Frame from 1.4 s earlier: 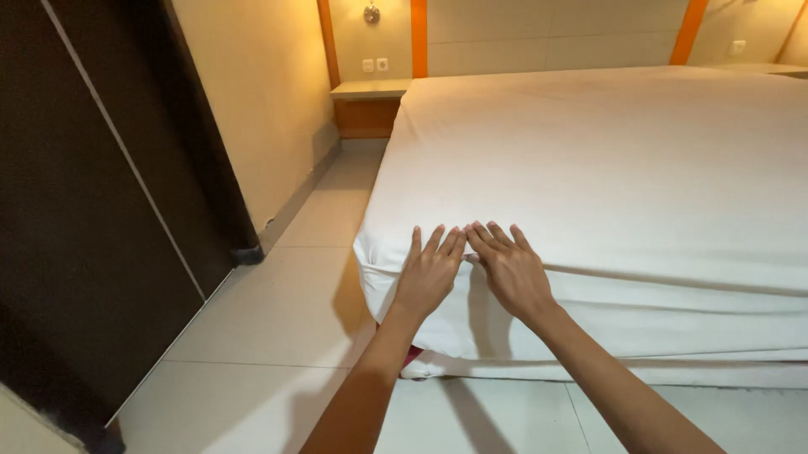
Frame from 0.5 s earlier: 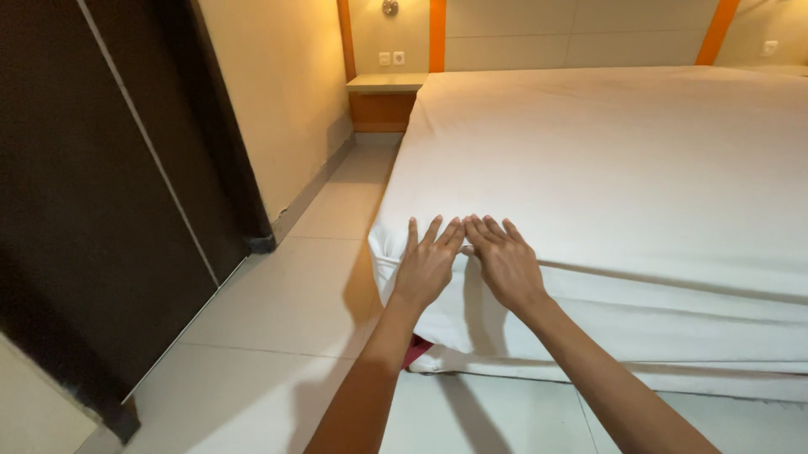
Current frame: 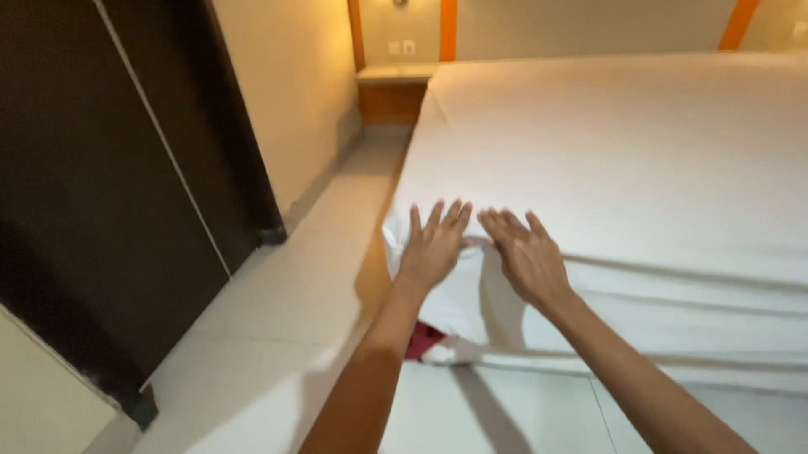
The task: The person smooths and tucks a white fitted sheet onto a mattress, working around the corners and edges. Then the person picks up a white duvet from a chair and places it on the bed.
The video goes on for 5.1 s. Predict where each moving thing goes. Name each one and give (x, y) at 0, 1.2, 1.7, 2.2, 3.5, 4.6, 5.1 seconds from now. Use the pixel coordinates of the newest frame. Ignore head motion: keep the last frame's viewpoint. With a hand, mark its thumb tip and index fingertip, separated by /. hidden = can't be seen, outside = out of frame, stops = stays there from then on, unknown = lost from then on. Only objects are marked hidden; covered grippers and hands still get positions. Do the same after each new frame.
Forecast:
white fitted sheet: (611, 177) (597, 176) (570, 175) (569, 168) (494, 184) (487, 183) (493, 180)
left hand: (468, 242)/(467, 204) (437, 242)/(459, 215) (434, 251)/(436, 213) (400, 250)/(418, 228) (407, 253)/(402, 219) (405, 243)/(415, 226) (422, 261)/(423, 226)
right hand: (501, 242)/(484, 212) (469, 240)/(466, 212) (453, 246)/(455, 214) (435, 246)/(431, 216) (426, 244)/(416, 219) (428, 244)/(412, 223) (437, 247)/(434, 215)

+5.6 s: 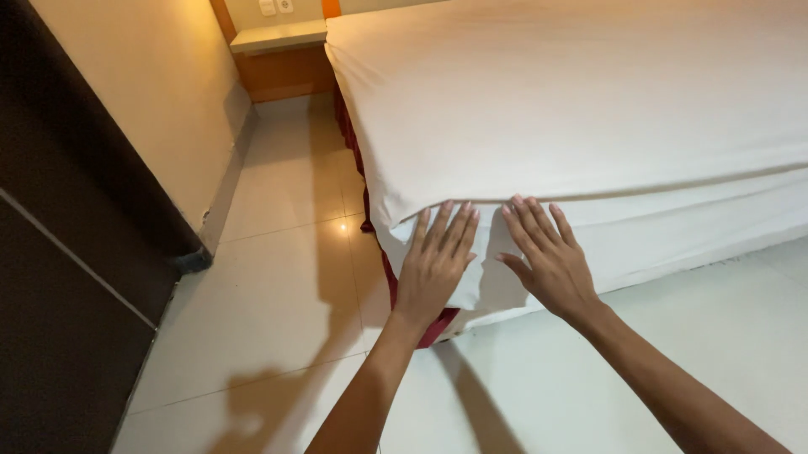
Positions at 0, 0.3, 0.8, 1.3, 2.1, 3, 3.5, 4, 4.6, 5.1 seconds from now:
white fitted sheet: (553, 121) (559, 126) (570, 125) (567, 129) (570, 130) (579, 120) (570, 117) (569, 113) stops
left hand: (476, 258)/(475, 212) (467, 241)/(483, 210) (470, 233)/(469, 230) (478, 253)/(477, 205) (481, 265)/(483, 225) (449, 192)/(432, 170) (447, 179)/(426, 158) (446, 184)/(422, 160) (444, 187)/(417, 163) (442, 190)/(416, 167)
right hand: (498, 257)/(506, 208) (482, 242)/(498, 189) (486, 243)/(488, 203) (509, 233)/(487, 207) (483, 258)/(498, 208) (461, 195)/(467, 166) (466, 171)/(473, 149) (466, 180)/(471, 152) stops

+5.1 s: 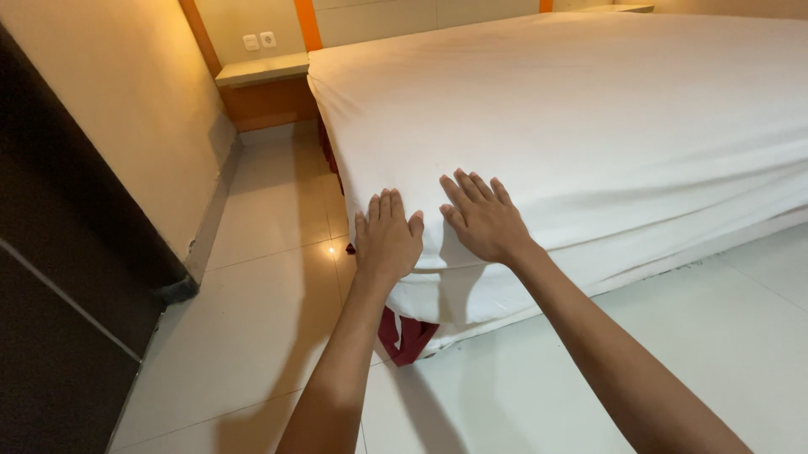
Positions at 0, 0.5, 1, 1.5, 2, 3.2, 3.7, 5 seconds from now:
white fitted sheet: (538, 134) (538, 133) (541, 134) (532, 93) (543, 83) stops
left hand: (417, 214)/(392, 191) (416, 221)/(391, 194) (419, 205)/(413, 217) (427, 177)/(405, 156) (407, 19)/(380, 19) outside outside outside
right hand: (444, 207)/(447, 178) (447, 215)/(448, 182) (458, 190)/(459, 196) (450, 168)/(454, 146) outside outside outside outside

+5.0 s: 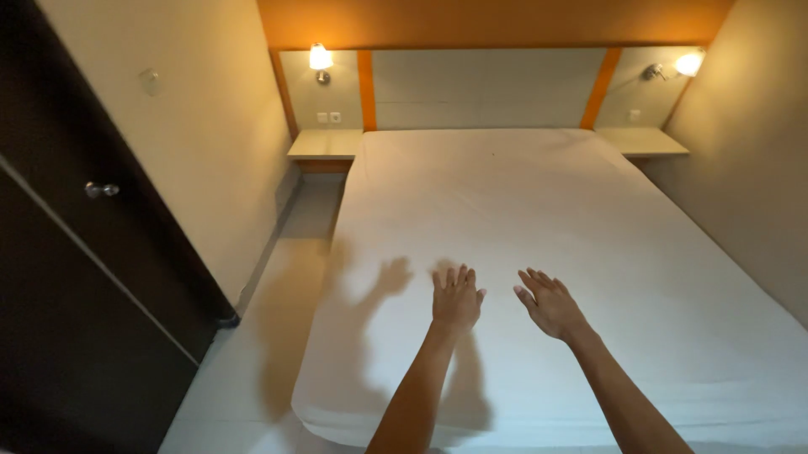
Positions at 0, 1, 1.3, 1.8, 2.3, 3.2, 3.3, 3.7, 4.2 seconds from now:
white fitted sheet: (505, 240) (505, 240) (505, 240) (505, 240) (505, 240) (505, 240) (505, 240) (694, 355) (728, 388)
left hand: (484, 294)/(470, 272) (580, 267)/(568, 246) (610, 270)/(596, 250) (658, 289)/(639, 270) (696, 326)/(675, 303) (776, 450)/(743, 420) outside/(738, 435) outside/(755, 448) outside/(771, 443)
right hand: (517, 289)/(523, 272) (652, 283)/(659, 268) (689, 278)/(693, 262) (716, 295)/(714, 277) (732, 327)/(727, 306) outside/(798, 419) outside/(791, 427) outside/(791, 448) outside/(793, 444)

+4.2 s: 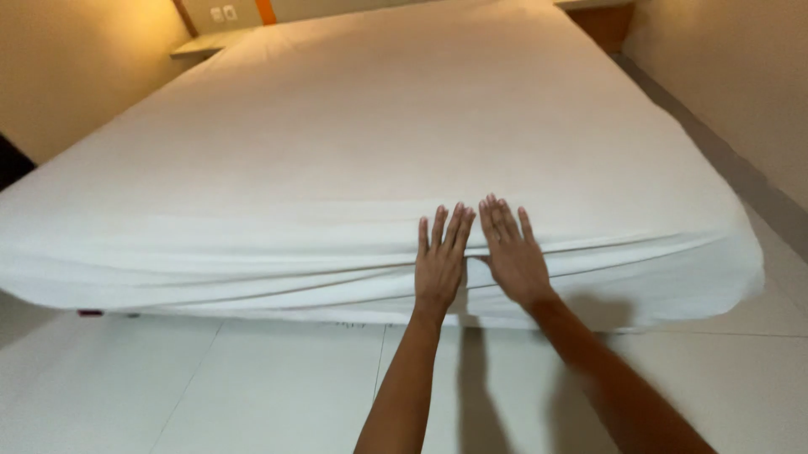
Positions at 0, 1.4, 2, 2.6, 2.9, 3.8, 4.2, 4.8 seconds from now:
white fitted sheet: (398, 132) (393, 173) (381, 172) (385, 168) (380, 164) (388, 164) (395, 170) (394, 178)
left hand: (448, 252)/(468, 212) (455, 259)/(471, 224) (463, 267)/(478, 233) (460, 259)/(481, 238) (458, 243)/(469, 218) (516, 257)/(541, 231) (516, 249)/(539, 221) (520, 252)/(546, 232)
right hand: (474, 255)/(483, 205) (493, 257)/(477, 224) (484, 269)/(494, 221) (497, 247)/(487, 210) (492, 247)/(476, 217) (539, 257)/(556, 204) stops

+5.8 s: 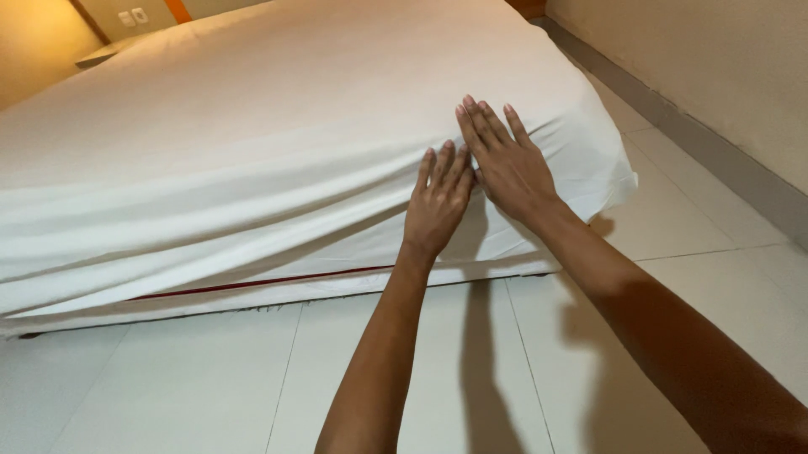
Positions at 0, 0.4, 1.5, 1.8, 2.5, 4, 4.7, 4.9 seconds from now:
white fitted sheet: (316, 116) (314, 118) (330, 117) (322, 101) (300, 101) (297, 106) (316, 111) (320, 113)
left hand: (464, 184)/(469, 159) (454, 168)/(458, 123) (461, 159)/(464, 114) (458, 176)/(470, 130) (465, 182)/(471, 139) (466, 189)/(480, 148) (471, 168)/(470, 154) (470, 165)/(466, 160)
right hand: (478, 167)/(463, 108) (469, 179)/(471, 101) (490, 159)/(476, 115) (507, 161)/(478, 125) (502, 172)/(477, 135) (484, 199)/(491, 143) (476, 174)/(484, 121) (478, 177)/(483, 123)

